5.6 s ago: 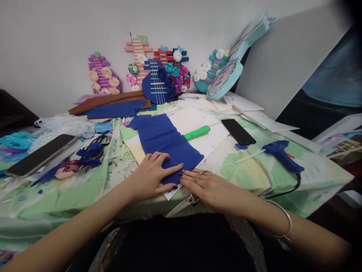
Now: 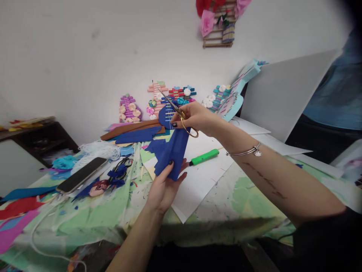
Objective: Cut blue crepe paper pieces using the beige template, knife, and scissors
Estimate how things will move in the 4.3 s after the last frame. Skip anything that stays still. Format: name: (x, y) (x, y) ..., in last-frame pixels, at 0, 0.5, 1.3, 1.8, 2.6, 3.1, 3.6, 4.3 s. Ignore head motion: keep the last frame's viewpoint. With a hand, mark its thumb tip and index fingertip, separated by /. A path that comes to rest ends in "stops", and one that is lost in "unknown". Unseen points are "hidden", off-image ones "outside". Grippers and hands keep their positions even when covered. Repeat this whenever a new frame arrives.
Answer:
large blue crepe paper sheet: (171, 153) (165, 146) (163, 160) (163, 159) (165, 160) (165, 164) stops
gold-handled scissors: (181, 114) (206, 187) (190, 213) (190, 210) (188, 202) stops
left hand: (174, 161)/(178, 157) (165, 156)/(171, 150) (169, 166)/(175, 159) (169, 163)/(174, 158) (169, 166)/(173, 157) (177, 170)/(179, 167) (178, 171)/(179, 170) (178, 170)/(180, 172)
right hand: (173, 126)/(174, 122) (216, 175)/(186, 192) (192, 208)/(178, 232) (192, 203)/(178, 230) (188, 202)/(181, 217) (190, 203)/(182, 214) (192, 202)/(185, 214) (189, 200)/(182, 214)

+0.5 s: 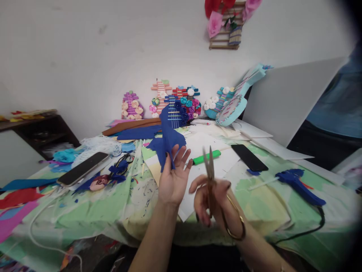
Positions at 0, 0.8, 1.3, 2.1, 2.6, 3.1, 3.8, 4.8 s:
large blue crepe paper sheet: (169, 144) (166, 157) (166, 157) (168, 158) (168, 161) (169, 161) stops
gold-handled scissors: (211, 185) (192, 212) (192, 208) (190, 200) (192, 198) (192, 198) (191, 198) (193, 192)
left hand: (168, 154)/(175, 148) (172, 164)/(178, 157) (172, 161)/(177, 156) (172, 163)/(176, 156) (180, 168)/(182, 166) (181, 169)/(182, 168) (180, 168)/(183, 170) (186, 171)/(188, 174)
right hand: (222, 174)/(190, 189) (195, 206)/(179, 229) (195, 201)/(179, 228) (191, 200)/(182, 215) (193, 201)/(184, 212) (195, 200)/(187, 212) (193, 198)/(184, 212) (199, 189)/(177, 205)

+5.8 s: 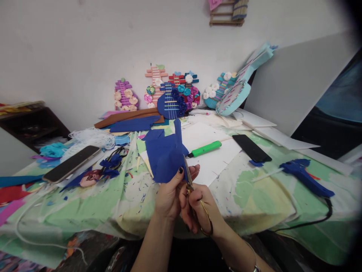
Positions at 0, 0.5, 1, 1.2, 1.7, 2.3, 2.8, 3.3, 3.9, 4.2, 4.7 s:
large blue crepe paper sheet: (166, 155) (174, 160) (168, 175) (169, 177) (174, 176) (180, 176) (181, 178) (181, 180) (184, 184) stops
gold-handled scissors: (190, 188) (205, 195) (207, 197) (212, 197) (220, 195) (224, 191) (221, 189) (219, 189) (217, 190) (215, 190) (216, 198)
left hand: (186, 166)/(187, 169) (133, 222)/(158, 203) (169, 156)/(198, 138) (174, 155)/(179, 151) (178, 152)/(179, 147) (178, 155)/(181, 149) (179, 160)/(182, 155) (181, 164)/(182, 161) (179, 169)/(184, 165) (180, 166)/(191, 152) (191, 178)/(193, 131)
right hand: (192, 190)/(181, 204) (211, 205)/(200, 214) (200, 212)/(207, 219) (205, 211)/(207, 220) (223, 222)/(201, 198) (227, 214)/(205, 200) (227, 214)/(198, 181) unknown

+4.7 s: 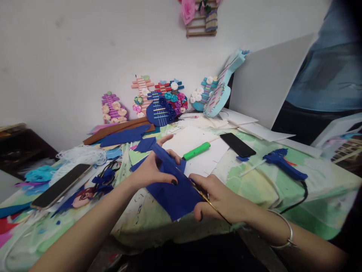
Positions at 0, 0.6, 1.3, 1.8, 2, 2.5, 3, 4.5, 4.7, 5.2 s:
large blue crepe paper sheet: (173, 187) (173, 192) (171, 192) (170, 192) (170, 191) (171, 191) (171, 193) stops
gold-handled scissors: (204, 196) (200, 193) (200, 192) (199, 189) stops
left hand: (179, 182)/(178, 138) (179, 184)/(177, 175) (179, 181)/(178, 170) (172, 169)/(179, 154) (175, 169)/(175, 157) (177, 173)/(174, 160) (177, 173)/(176, 157) (171, 167)/(169, 152) (171, 167)/(169, 151) (173, 172)/(176, 153)
right hand: (188, 218)/(192, 199) (196, 219)/(188, 201) (194, 206)/(186, 190) (198, 208)/(186, 192) (196, 211)/(188, 192) (201, 203)/(184, 191) (198, 199)/(184, 191) (197, 201)/(181, 189) (191, 204)/(182, 190) (194, 206)/(183, 190)

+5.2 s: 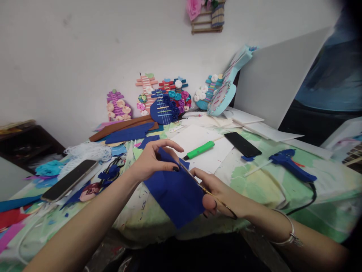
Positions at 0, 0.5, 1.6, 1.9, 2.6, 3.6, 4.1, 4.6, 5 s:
gold-handled scissors: (203, 188) (203, 187) (202, 184) (202, 183) (200, 180) (201, 178) stops
left hand: (178, 169)/(181, 151) (178, 170)/(180, 153) (178, 162)/(178, 149) (179, 163)/(178, 150) (181, 163)/(181, 150) (181, 160)/(181, 147) (182, 160)/(180, 149) (183, 161)/(182, 148) (184, 163)/(183, 150)
right hand: (200, 204)/(188, 188) (197, 203)/(187, 189) (209, 193)/(186, 186) (202, 193)/(180, 180) (200, 188)/(182, 179) (206, 188)/(186, 182) (192, 182)/(181, 177) (187, 182)/(180, 176) (190, 186)/(178, 171)

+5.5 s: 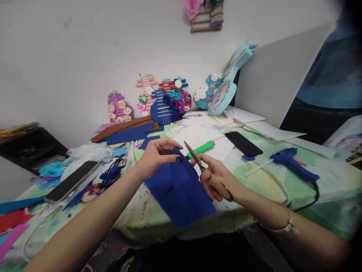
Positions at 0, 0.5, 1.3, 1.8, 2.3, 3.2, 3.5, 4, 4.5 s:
large blue crepe paper sheet: (178, 190) (175, 175) (170, 173) (169, 172) (168, 178) (168, 178) (168, 178) (169, 174) (174, 147)
gold-handled scissors: (203, 168) (224, 162) stops
green utility knife: (202, 149) (202, 149) (202, 149) (202, 149) (202, 149) (196, 153) (197, 153) (205, 136) (206, 131)
left hand: (184, 159)/(181, 148) (188, 139)/(183, 140) (180, 138)/(179, 139) (178, 134)/(178, 138) (197, 147)/(194, 142) (121, 157)/(111, 168) (137, 158)/(137, 156) (160, 159)/(157, 155) (170, 139)/(168, 135)
right hand: (194, 172)/(190, 167) (226, 160)/(222, 161) (265, 125)/(258, 122) unknown

